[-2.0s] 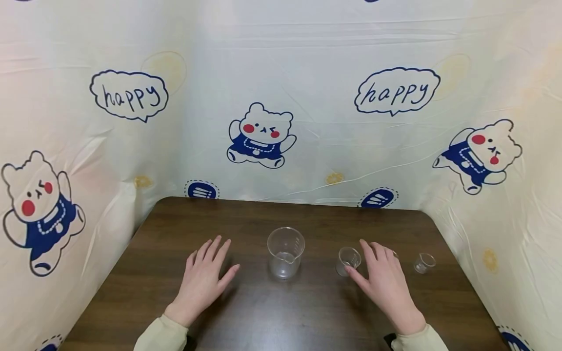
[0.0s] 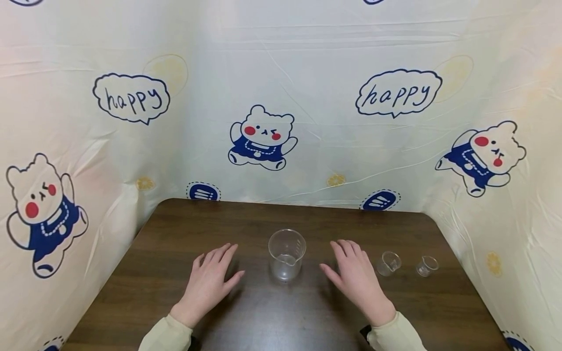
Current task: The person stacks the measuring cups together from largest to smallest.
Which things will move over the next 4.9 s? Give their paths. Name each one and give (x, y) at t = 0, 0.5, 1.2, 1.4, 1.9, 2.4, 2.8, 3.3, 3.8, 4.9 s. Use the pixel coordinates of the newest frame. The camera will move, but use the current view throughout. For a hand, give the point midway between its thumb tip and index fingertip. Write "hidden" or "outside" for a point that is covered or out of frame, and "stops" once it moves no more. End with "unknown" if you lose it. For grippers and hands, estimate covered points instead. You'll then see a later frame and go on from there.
right hand: (319, 255) (317, 255) (312, 254) (311, 253) (307, 253) (303, 253) (301, 253) (299, 253) (296, 255) (292, 255)

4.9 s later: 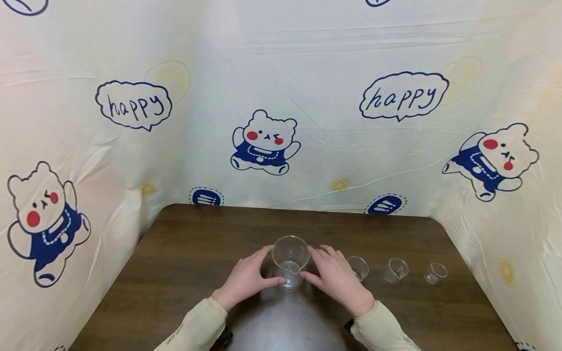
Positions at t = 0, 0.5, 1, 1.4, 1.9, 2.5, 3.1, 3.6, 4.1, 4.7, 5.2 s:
large clear glass beaker: (291, 260) (291, 260) (289, 261) (287, 261) (287, 262) (288, 266) (295, 279) (301, 290) (305, 295) stops
left hand: (273, 264) (276, 261) (276, 261) (277, 260) (278, 262) (279, 266) (287, 278) (293, 288) (296, 294) stops
right hand: (296, 261) (293, 262) (290, 262) (290, 263) (289, 264) (290, 267) (298, 279) (305, 290) (309, 295) stops

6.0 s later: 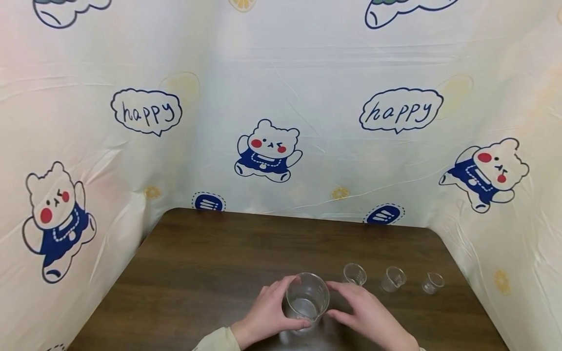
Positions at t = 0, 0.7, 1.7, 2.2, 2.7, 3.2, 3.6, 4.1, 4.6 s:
right hand: (318, 299) (331, 287) (343, 276) stops

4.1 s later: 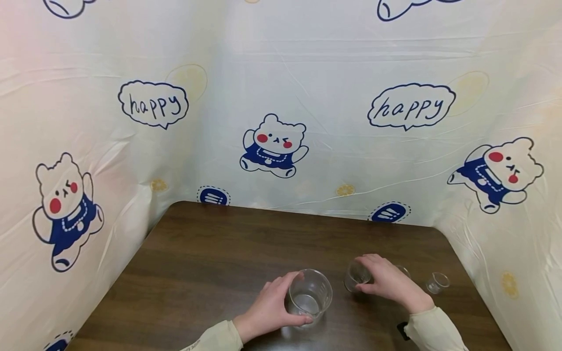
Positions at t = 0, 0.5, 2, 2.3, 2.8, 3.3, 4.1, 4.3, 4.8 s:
medium clear glass beaker: (358, 276) (359, 278) (362, 277) (361, 277) (359, 273) (351, 269) (338, 267) (334, 268) (321, 275)
right hand: (348, 275) (348, 277) (352, 276) (350, 275) (348, 270) (339, 266) (326, 265) (322, 266) (311, 273)

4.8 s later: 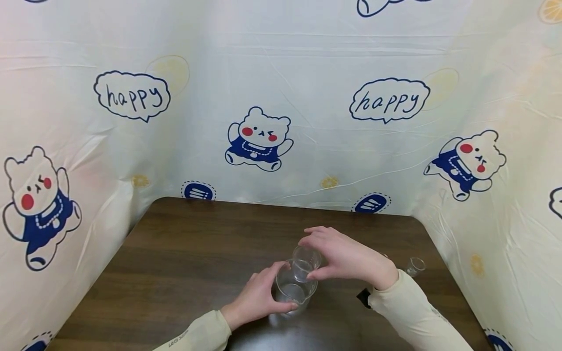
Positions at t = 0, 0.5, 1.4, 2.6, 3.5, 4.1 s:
medium clear glass beaker: (306, 263) (301, 269) (297, 276) (293, 281) stops
right hand: (297, 262) (293, 269) (287, 279) (282, 282) stops

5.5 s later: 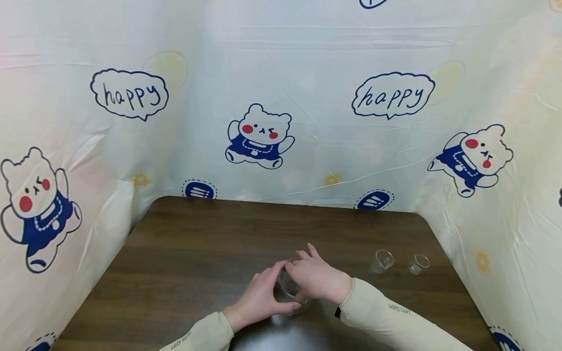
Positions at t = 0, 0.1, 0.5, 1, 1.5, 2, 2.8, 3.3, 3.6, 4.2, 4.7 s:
right hand: (283, 288) (283, 288) (283, 289) (284, 289) (283, 289) (283, 285) (296, 275) (302, 271) (309, 267) (331, 265) (343, 265)

